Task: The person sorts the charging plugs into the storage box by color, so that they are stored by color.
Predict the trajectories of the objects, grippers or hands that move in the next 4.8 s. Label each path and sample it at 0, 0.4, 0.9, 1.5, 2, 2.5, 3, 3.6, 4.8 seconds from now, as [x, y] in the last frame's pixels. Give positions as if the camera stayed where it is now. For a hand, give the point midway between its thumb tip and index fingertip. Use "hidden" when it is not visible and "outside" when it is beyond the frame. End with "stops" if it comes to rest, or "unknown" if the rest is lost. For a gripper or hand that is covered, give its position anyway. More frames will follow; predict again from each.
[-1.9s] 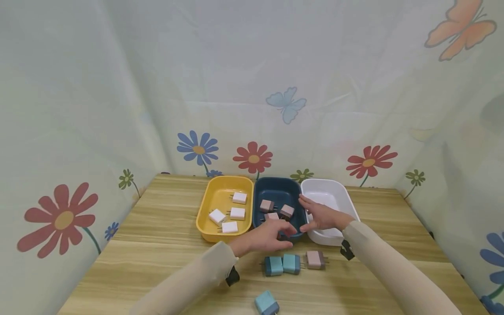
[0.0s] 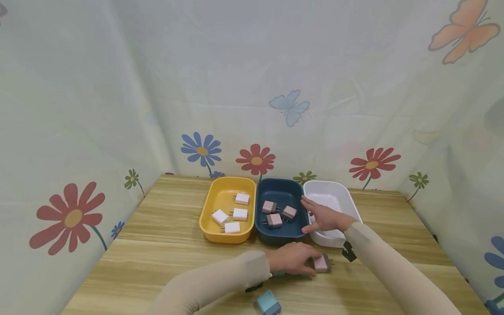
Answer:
pink charging plug: [321, 263] [321, 263] [319, 265] [317, 270] [318, 265] [303, 257] [283, 238] [272, 218] [283, 226]
left hand: [313, 263] [314, 262] [312, 263] [310, 266] [311, 260] [297, 251] [278, 234] [266, 215] [277, 222]

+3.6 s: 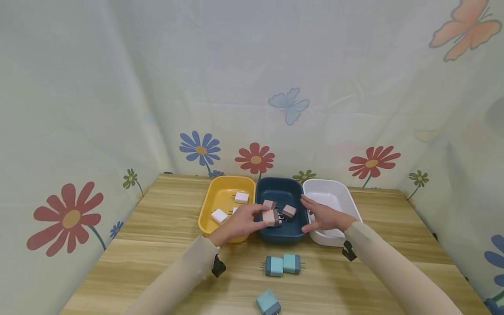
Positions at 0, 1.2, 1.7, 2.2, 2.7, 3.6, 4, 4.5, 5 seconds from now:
pink charging plug: [271, 218] [282, 225] [283, 226] [282, 229] [277, 231] stops
left hand: [265, 214] [276, 221] [277, 223] [280, 222] [276, 217] [272, 228] [275, 249] [270, 277] [266, 292]

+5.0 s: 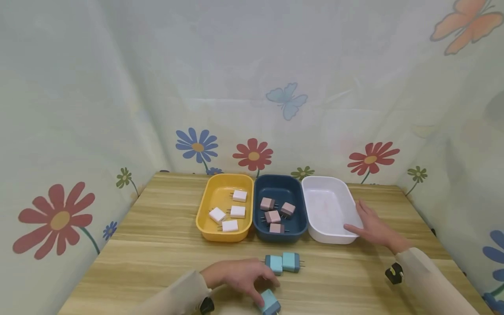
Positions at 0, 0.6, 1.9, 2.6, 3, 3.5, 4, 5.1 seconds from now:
teal charging plug: [269, 303] [269, 303] [288, 247] [305, 223] [311, 216] [317, 215] [318, 211] [316, 205]
left hand: [267, 290] [264, 296] [282, 245] [299, 221] [306, 215] [311, 213] [311, 209] [310, 203]

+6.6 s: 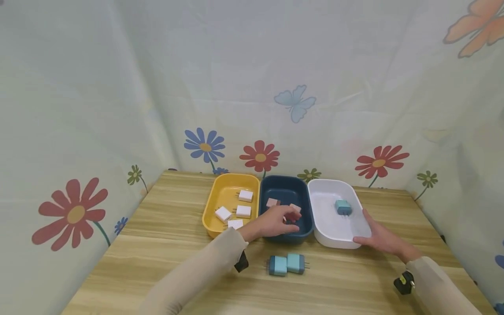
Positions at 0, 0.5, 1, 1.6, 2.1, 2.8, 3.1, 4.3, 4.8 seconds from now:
teal charging plug: [278, 266] [278, 266] [279, 266] [278, 265] [276, 262] [288, 248] [297, 241] [326, 221] [331, 218]
left hand: [294, 221] [282, 243] [278, 259] [276, 263] [273, 260] [285, 246] [294, 239] [321, 219] [326, 215]

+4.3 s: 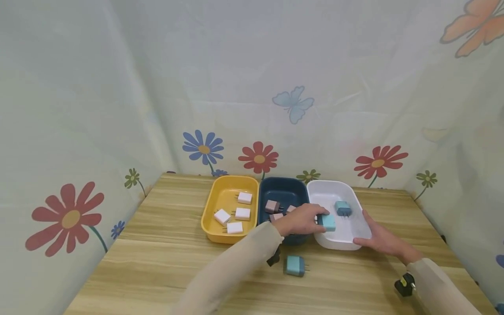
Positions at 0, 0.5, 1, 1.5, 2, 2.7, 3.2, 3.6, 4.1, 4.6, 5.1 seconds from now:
left hand: [321, 220] [326, 217] [324, 214] [322, 211] [315, 202] [303, 207] [294, 217] [295, 232] [296, 252] [295, 263] [294, 264]

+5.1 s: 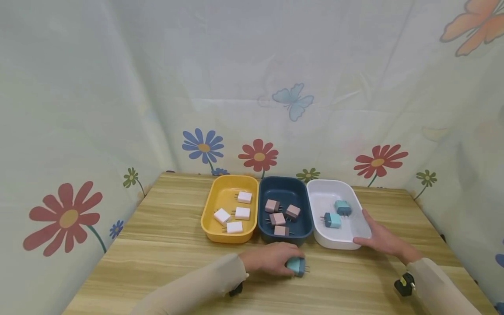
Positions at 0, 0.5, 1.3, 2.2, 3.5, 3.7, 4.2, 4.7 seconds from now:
teal charging plug: [296, 266] [300, 265] [313, 236] [326, 227] [329, 227] stops
left hand: [294, 263] [298, 262] [312, 233] [323, 224] [326, 224] [326, 224] [310, 223] [285, 222]

